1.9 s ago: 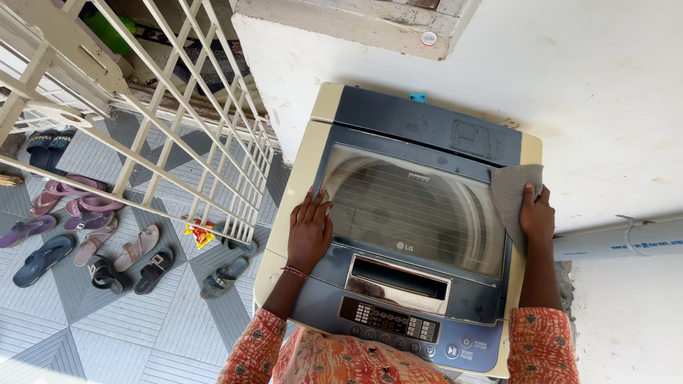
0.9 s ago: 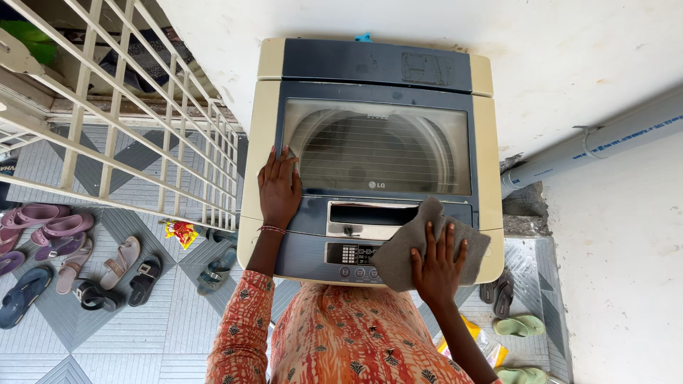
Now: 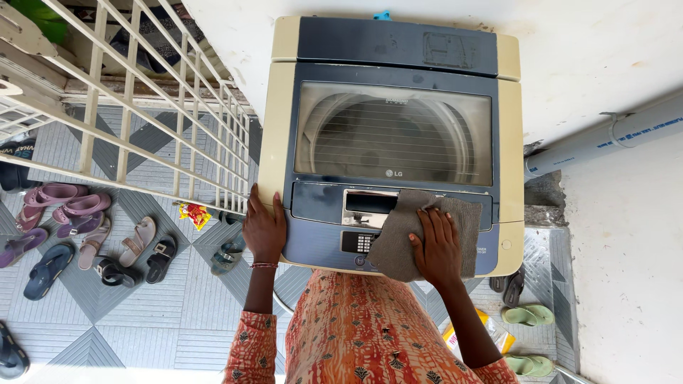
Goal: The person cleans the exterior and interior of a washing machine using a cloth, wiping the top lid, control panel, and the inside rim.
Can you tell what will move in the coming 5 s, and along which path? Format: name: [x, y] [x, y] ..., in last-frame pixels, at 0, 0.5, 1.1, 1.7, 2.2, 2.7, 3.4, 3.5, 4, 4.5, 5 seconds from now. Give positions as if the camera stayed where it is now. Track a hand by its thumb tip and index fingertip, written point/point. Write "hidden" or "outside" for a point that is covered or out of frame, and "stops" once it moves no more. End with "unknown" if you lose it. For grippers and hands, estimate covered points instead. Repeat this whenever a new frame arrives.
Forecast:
grey cleaning cloth: [425, 235] [375, 230] [347, 236] [314, 184] [306, 170] [286, 229] [481, 256] [489, 255] [500, 207] [489, 213] [450, 208]
left hand: [276, 196]/[254, 186] [278, 194]/[258, 185] [273, 195]/[256, 184] [250, 209]/[259, 204] [220, 220]/[248, 201] [226, 209]/[241, 202] [325, 197]/[318, 175] [325, 196]/[317, 175] [327, 195]/[319, 175] [326, 196]/[317, 175] [312, 192]/[304, 173]
right hand: [413, 233]/[422, 211] [360, 211]/[369, 209] [328, 245]/[321, 217] [292, 190]/[298, 156] [281, 173]/[290, 138] [272, 267]/[249, 238] [458, 279]/[457, 253] [469, 277]/[468, 248] [492, 207]/[498, 179] [483, 208]/[492, 184] [428, 211]/[432, 182]

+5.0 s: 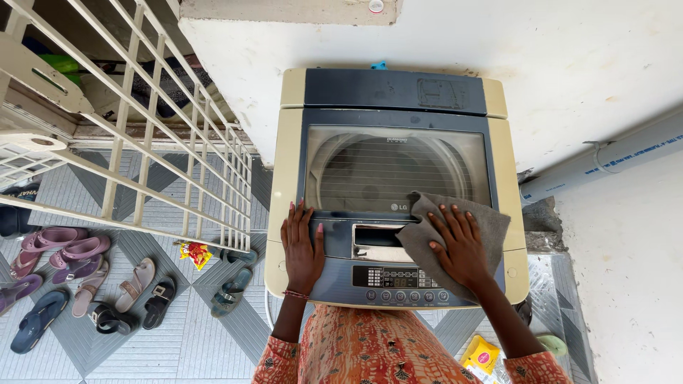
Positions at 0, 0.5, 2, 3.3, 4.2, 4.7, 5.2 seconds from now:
grey cleaning cloth: [454, 237] [336, 229] [310, 108] [319, 129] [367, 97] [464, 100] [480, 117]
left hand: [321, 226]/[312, 209] [309, 229]/[296, 208] [302, 170]/[279, 154] [306, 175]/[279, 157] stops
right hand: [433, 240]/[434, 212] [307, 248]/[300, 219] [277, 113]/[279, 95] [295, 142]/[287, 117] [347, 88]/[350, 72] [450, 86]/[456, 76] [476, 112]/[488, 93]

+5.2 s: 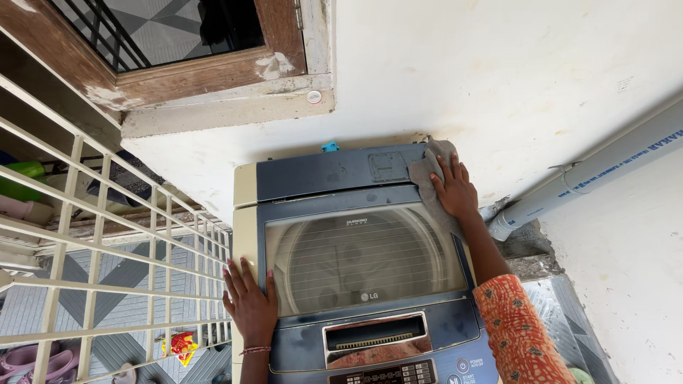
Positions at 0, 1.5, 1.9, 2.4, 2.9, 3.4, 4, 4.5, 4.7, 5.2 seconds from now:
grey cleaning cloth: [438, 179] [294, 243] [290, 231] [390, 209] [439, 200] [445, 204] [473, 286] [481, 306] [466, 309] [318, 328]
left hand: [270, 273]/[241, 260] [257, 259]/[248, 238] [265, 257]/[255, 242] [286, 254]/[277, 239] [291, 254]/[280, 238] [293, 254]/[282, 238] [295, 254]/[284, 238] [295, 255]/[284, 239] [294, 255]/[283, 238] [337, 317]/[326, 290]
right hand: [432, 176]/[440, 155] [265, 256]/[260, 229] [265, 240]/[259, 213] [370, 195]/[380, 186] [431, 192]/[438, 178] [443, 207]/[437, 185] [468, 285]/[460, 260] [471, 300]/[471, 284] [443, 305]/[447, 287] [322, 340]/[309, 310]

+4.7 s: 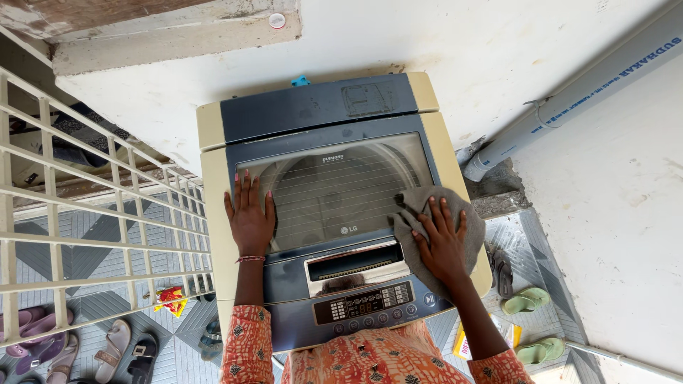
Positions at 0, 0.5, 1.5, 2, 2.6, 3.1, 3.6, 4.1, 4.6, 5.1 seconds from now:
grey cleaning cloth: [438, 235] [297, 260] [263, 209] [265, 218] [274, 246] [271, 243] [265, 247] [250, 214] [247, 191] [249, 206]
left hand: [269, 194]/[256, 178] [314, 247]/[302, 222] [276, 194]/[256, 171] [277, 205]/[258, 184] [291, 232]/[268, 207] [289, 234]/[265, 211] [260, 243]/[250, 221] [237, 217]/[224, 191] [221, 187]/[213, 168] [227, 199]/[217, 185]
right hand: [416, 232]/[420, 216] [301, 271]/[287, 246] [336, 253]/[330, 241] [334, 253]/[329, 241] [347, 243]/[337, 238] [295, 259]/[293, 231] [284, 263]/[288, 233] [235, 246]/[239, 210] [225, 213]/[244, 172] [236, 228]/[246, 189]

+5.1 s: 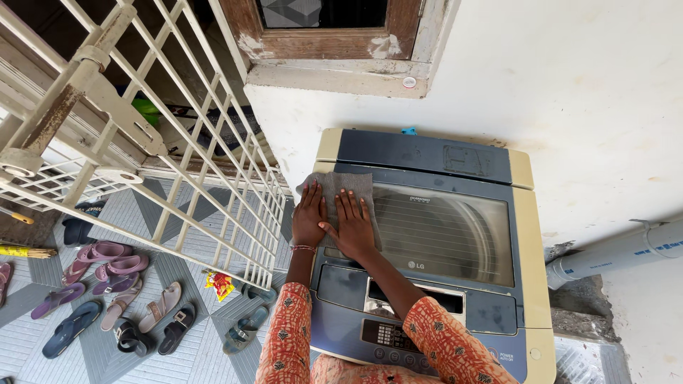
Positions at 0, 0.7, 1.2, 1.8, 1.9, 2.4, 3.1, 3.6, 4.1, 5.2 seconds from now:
grey cleaning cloth: [336, 211] [337, 214] [336, 211] [335, 190] [338, 188] [401, 178] [491, 209] [493, 239] [488, 272] [407, 272]
left hand: [322, 199]/[318, 185] [322, 203]/[319, 192] [324, 204]/[320, 190] [321, 190]/[318, 170] [321, 186]/[318, 167] [401, 180]/[392, 160] [500, 209]/[501, 189] [501, 242]/[502, 220] [499, 283]/[499, 257] [403, 285]/[405, 261]
right hand: [321, 224]/[339, 197] [323, 228]/[337, 202] [329, 213]/[337, 194] [323, 193]/[332, 173] [326, 191]/[335, 171] [405, 186]/[410, 166] [502, 210]/[520, 194] [505, 242]/[523, 223] [502, 286]/[515, 268] [411, 279]/[414, 267]

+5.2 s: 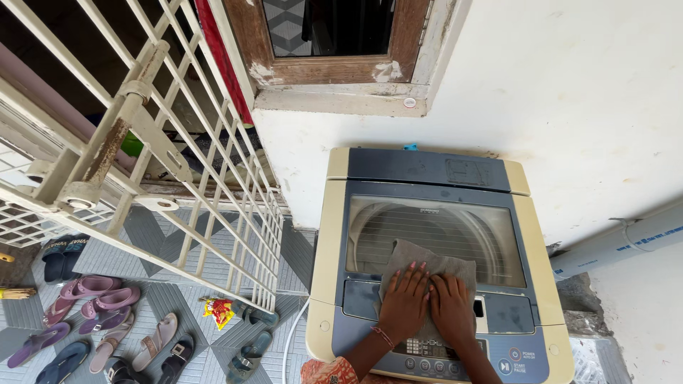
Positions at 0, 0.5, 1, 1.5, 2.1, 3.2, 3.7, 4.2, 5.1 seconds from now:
grey cleaning cloth: [429, 283] [350, 281] [348, 277] [353, 257] [354, 218] [488, 214] [501, 226] [524, 290] [352, 274]
left hand: [428, 296]/[426, 272] [349, 286]/[342, 262] [350, 282]/[343, 259] [355, 263]/[348, 240] [355, 220]/[346, 201] [358, 238]/[349, 215] [359, 238]/[349, 215] [363, 241]/[353, 217] [356, 261]/[356, 245]
right hand: [433, 290]/[434, 277] [354, 285]/[352, 268] [354, 285]/[353, 268] [357, 262]/[357, 242] [358, 217]/[358, 198] [497, 216]/[502, 197] [510, 227]/[514, 208] [539, 296]/[537, 278] [354, 289]/[360, 260]

